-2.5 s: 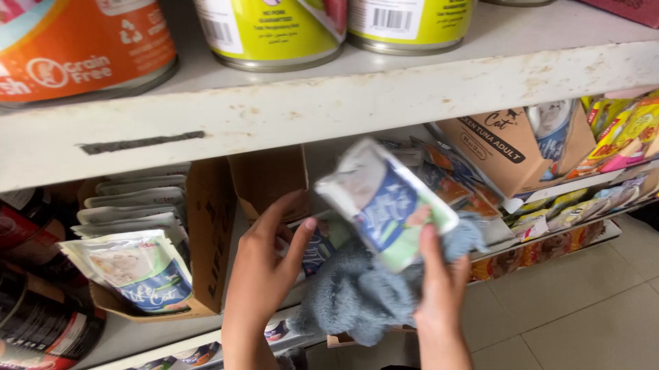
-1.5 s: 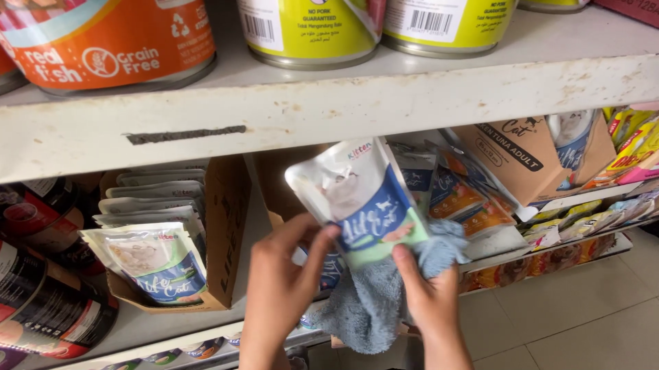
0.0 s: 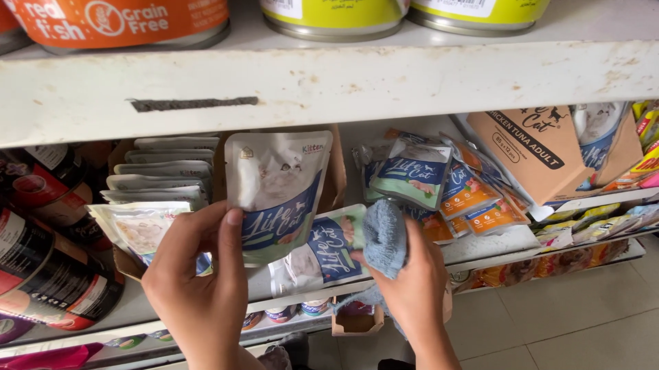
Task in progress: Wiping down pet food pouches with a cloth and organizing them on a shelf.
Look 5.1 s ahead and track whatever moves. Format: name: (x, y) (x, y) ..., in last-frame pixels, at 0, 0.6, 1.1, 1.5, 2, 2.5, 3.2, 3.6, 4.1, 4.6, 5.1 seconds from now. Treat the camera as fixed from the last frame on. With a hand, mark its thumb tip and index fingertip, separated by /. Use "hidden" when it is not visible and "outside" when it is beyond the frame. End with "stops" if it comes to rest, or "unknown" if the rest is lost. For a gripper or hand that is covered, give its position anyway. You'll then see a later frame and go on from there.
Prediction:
blue cleaning cloth: (384, 247) (450, 270) (474, 274) (461, 275) (438, 267) (451, 274) (500, 260) (415, 249) (427, 252) (432, 258) (440, 267)
green and blue Life Cat pouch: (276, 195) (275, 218) stops
green and blue Life Cat pouch: (321, 250) (386, 236) (417, 220) (409, 202) (362, 199) (365, 208) (377, 216) (365, 208) (369, 208) (365, 220) (376, 229)
left hand: (235, 215)/(233, 211) (245, 226)/(242, 221) (338, 260)/(337, 258) (376, 239)/(379, 236) (333, 203)/(352, 217) (328, 201)/(350, 220) (348, 209)/(358, 229) (345, 212)/(354, 228) (349, 209)/(357, 222) (350, 220)/(360, 228) (357, 235)/(366, 247)
right hand: (353, 258)/(387, 219) (439, 241)/(459, 220) (477, 237)/(518, 208) (461, 239)/(486, 215) (400, 260)/(428, 223) (512, 256)/(499, 231) (526, 305)/(530, 248) (382, 267)/(394, 218) (378, 260)/(391, 216) (387, 256)/(390, 211) (398, 260)/(419, 213)

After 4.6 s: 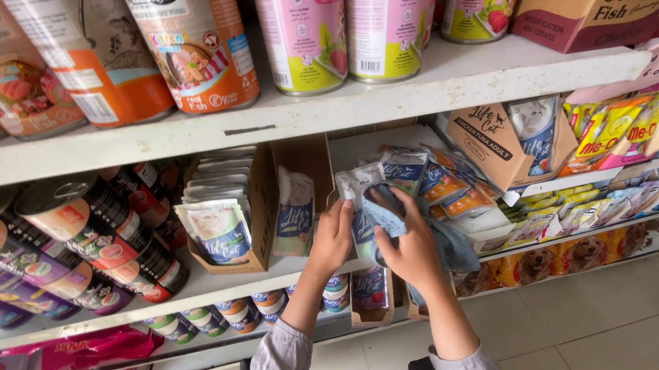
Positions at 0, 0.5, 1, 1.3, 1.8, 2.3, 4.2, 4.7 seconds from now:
blue cleaning cloth: (412, 228) (414, 230) (413, 234) (411, 231) (408, 234) (415, 230) (422, 259) (422, 259)
green and blue Life Cat pouch: (360, 206) (367, 208) (372, 212) (374, 210) (372, 211) (375, 210) (386, 214) (386, 213)
left hand: (349, 205)/(358, 213) (352, 211)/(361, 223) (354, 211)/(363, 222) (355, 210)/(365, 222) (356, 212)/(363, 226) (359, 214)/(366, 222) unknown
right hand: (379, 230)/(378, 197) (384, 229)/(395, 193) (382, 242)/(402, 197) (383, 241)/(404, 194) (381, 241)/(405, 195) (391, 231)/(401, 198) (401, 224)/(400, 212) (401, 224)/(399, 209)

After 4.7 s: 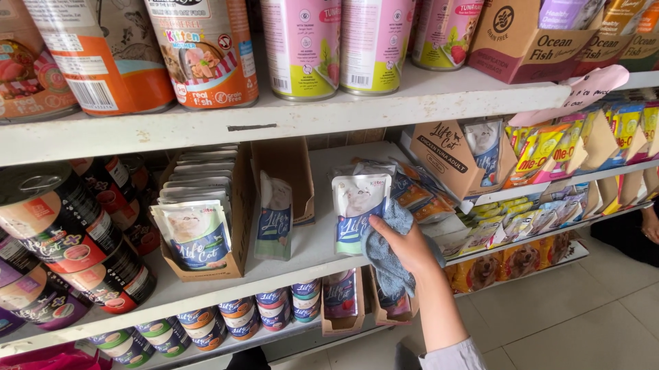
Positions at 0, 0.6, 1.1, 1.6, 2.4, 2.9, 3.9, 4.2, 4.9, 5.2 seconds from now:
blue cleaning cloth: (391, 252) (401, 245) (411, 250) (400, 237) (371, 261) (390, 290) (372, 290) (375, 294) (366, 309) (366, 309)
green and blue Life Cat pouch: (359, 213) (379, 211) (371, 233) (355, 219) (362, 226) (388, 246) (350, 279) (354, 278) (352, 298) (357, 295)
right hand: (372, 221)/(370, 210) (387, 224)/(391, 216) (384, 244)/(387, 236) (416, 235)/(408, 232) (382, 262)/(399, 226) (404, 254)/(402, 251) (374, 264)/(378, 252) (380, 259)/(377, 253) (368, 270)/(368, 263) (378, 276)/(376, 270)

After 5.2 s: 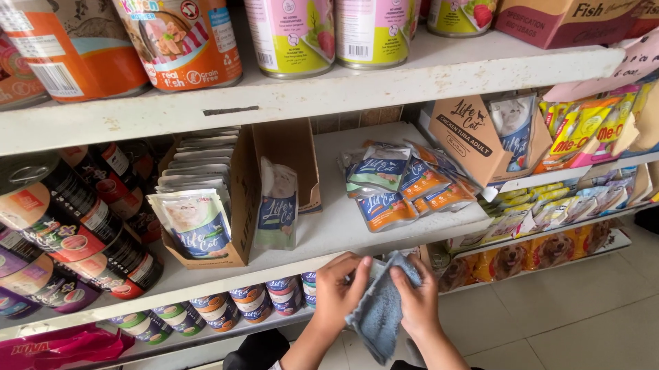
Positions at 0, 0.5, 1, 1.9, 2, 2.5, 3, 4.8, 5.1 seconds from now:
blue cleaning cloth: (379, 306) (388, 307) (395, 298) (393, 308) (379, 304) (376, 318) (374, 332) hidden hidden
green and blue Life Cat pouch: (369, 293) (375, 293) (374, 289) (359, 274) (343, 266) (371, 269) (404, 288) (382, 276) (401, 278)
left hand: (369, 261)/(369, 276) (378, 267)/(382, 269) (361, 259)/(371, 255) (369, 278)/(368, 263) (354, 272)/(355, 262) (392, 313)/(376, 259) (406, 342)/(400, 257) (400, 308)/(378, 253) (410, 318)/(393, 260)
right hand: (392, 272)/(390, 264) (413, 267)/(394, 263) (408, 274)/(393, 267) (393, 280)/(383, 272) (377, 294)/(372, 270) unknown

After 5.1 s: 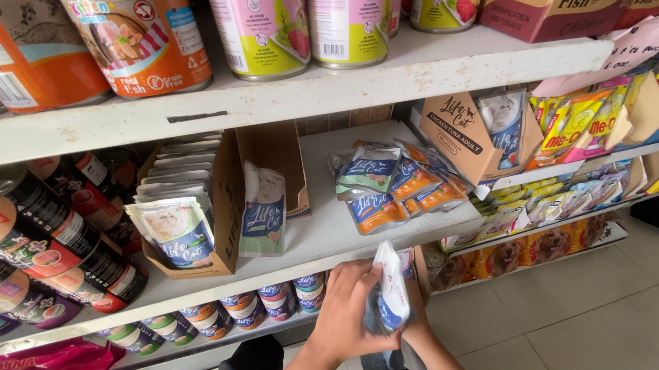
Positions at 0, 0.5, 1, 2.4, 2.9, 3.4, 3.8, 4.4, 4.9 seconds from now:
blue cleaning cloth: hidden hidden (389, 324) (383, 308) (357, 329) (354, 332) (360, 324) (360, 329) (357, 329)
green and blue Life Cat pouch: (390, 288) (411, 313) (363, 280) (358, 327) (344, 332) (345, 330) (344, 327) (345, 329) (346, 319)
left hand: (400, 329)/(381, 269) (398, 352)/(405, 295) (367, 320)/(354, 263) (354, 311)/(350, 310) (348, 320)/(343, 317) (348, 320)/(339, 320) (350, 317)/(344, 311) (351, 314)/(343, 319) (348, 305)/(344, 312)

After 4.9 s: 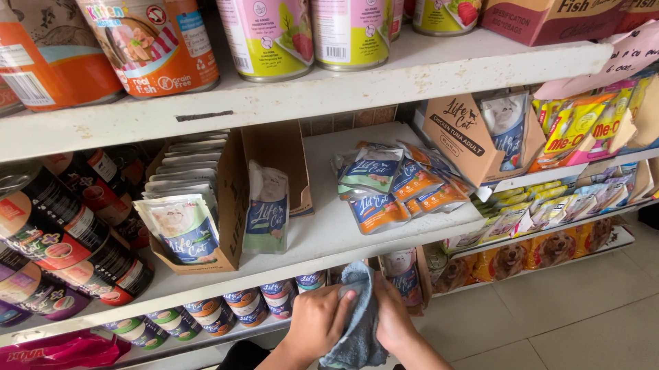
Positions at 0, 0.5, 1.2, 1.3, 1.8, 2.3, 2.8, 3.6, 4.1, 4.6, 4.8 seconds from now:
green and blue Life Cat pouch: (348, 308) (356, 307) (357, 307) (351, 308) (322, 286) (326, 288) (322, 281) (335, 291) (316, 281) (335, 291) (319, 282)
left hand: (351, 295)/(347, 301) (354, 300)/(347, 305) (350, 300)/(345, 307) (342, 293)/(342, 298) (307, 273)/(316, 283) (310, 273)/(312, 266) (303, 270)/(311, 274) (329, 279)/(334, 288) (295, 260)/(304, 266) (324, 274)/(329, 270) (300, 268)/(308, 278)
right hand: (378, 276)/(360, 283) (386, 275)/(365, 279) (380, 285)/(367, 297) (376, 287)/(362, 298) (356, 298)/(352, 288) (361, 300)/(353, 291) (361, 302)/(355, 299) (362, 290)/(357, 280) (356, 304)/(353, 291) (366, 295)/(360, 281) (362, 298)/(358, 289)

